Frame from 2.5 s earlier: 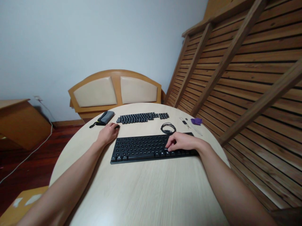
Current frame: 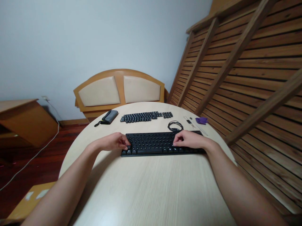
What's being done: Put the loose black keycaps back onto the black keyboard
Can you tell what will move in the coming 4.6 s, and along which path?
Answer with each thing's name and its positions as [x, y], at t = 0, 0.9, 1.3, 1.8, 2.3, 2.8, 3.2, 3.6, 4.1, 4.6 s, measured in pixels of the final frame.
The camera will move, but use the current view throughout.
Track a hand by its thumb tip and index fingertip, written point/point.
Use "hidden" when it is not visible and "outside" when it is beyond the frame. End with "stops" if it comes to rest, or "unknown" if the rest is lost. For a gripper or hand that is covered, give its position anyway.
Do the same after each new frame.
small black keycap: hidden hidden hidden hidden [127, 122] [127, 122] [127, 122] [123, 128] [126, 133] [130, 142]
left hand: [128, 149]/[129, 150] [130, 149]/[127, 151] [130, 149]/[128, 150] [129, 149]/[128, 149] [129, 145]/[127, 147] [124, 126]/[128, 120] [125, 126]/[129, 122] [123, 130]/[124, 128] [127, 133]/[129, 133] [131, 145]/[131, 145]

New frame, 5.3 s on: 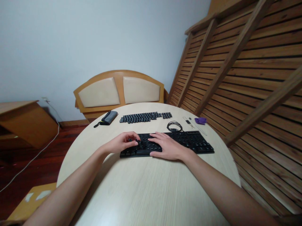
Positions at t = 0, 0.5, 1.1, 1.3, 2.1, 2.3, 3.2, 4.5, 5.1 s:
small black keycap: [138, 141] [138, 144] [137, 143] [136, 142] [134, 139] [133, 139] [132, 146] stops
left hand: [138, 143]/[140, 141] [139, 146]/[139, 143] [138, 148]/[139, 144] [136, 145]/[138, 141] [134, 141]/[136, 139] [134, 142]/[136, 139] [133, 149]/[135, 147] [133, 150]/[134, 149] [134, 150]/[133, 151]

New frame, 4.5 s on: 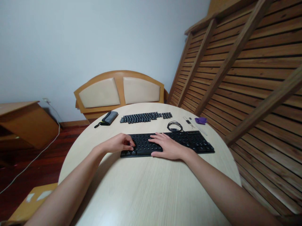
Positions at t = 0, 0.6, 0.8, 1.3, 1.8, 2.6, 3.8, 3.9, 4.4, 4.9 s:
small black keycap: hidden hidden hidden [129, 122] [129, 122] [123, 128] [137, 144] stops
left hand: [134, 150]/[134, 149] [134, 150]/[133, 151] [134, 151]/[134, 150] [134, 151]/[134, 151] [128, 127]/[131, 122] [123, 129]/[125, 127] [136, 146]/[138, 146] stops

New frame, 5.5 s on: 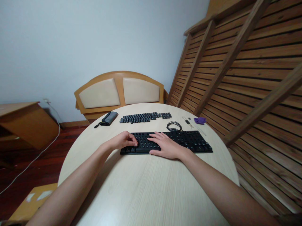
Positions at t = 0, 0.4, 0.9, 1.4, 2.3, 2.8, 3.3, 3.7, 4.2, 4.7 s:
small black keycap: hidden hidden hidden [132, 122] [132, 122] [127, 125] [132, 130] [140, 142] stops
left hand: [138, 145]/[137, 147] [138, 146]/[137, 147] [138, 145]/[137, 147] [138, 146]/[137, 147] [130, 127]/[133, 121] [126, 128]/[128, 124] [133, 131]/[134, 129] [139, 144]/[141, 144] stops

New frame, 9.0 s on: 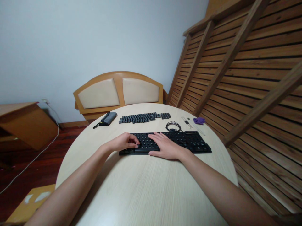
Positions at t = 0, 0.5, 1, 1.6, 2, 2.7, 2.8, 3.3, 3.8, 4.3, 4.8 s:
small black keycap: hidden hidden hidden hidden [133, 123] [133, 123] [133, 123] [132, 123] [124, 128] [138, 139] [141, 144]
left hand: [138, 147]/[139, 147] [138, 147]/[140, 147] [138, 147]/[139, 147] [137, 147]/[139, 148] [135, 146]/[140, 147] [136, 132]/[137, 131] [135, 128]/[136, 124] [134, 125]/[135, 122] [123, 129]/[125, 127] [138, 141]/[141, 139] [141, 146]/[144, 144]
right hand: [149, 155]/[147, 136] [153, 155]/[152, 132] stops

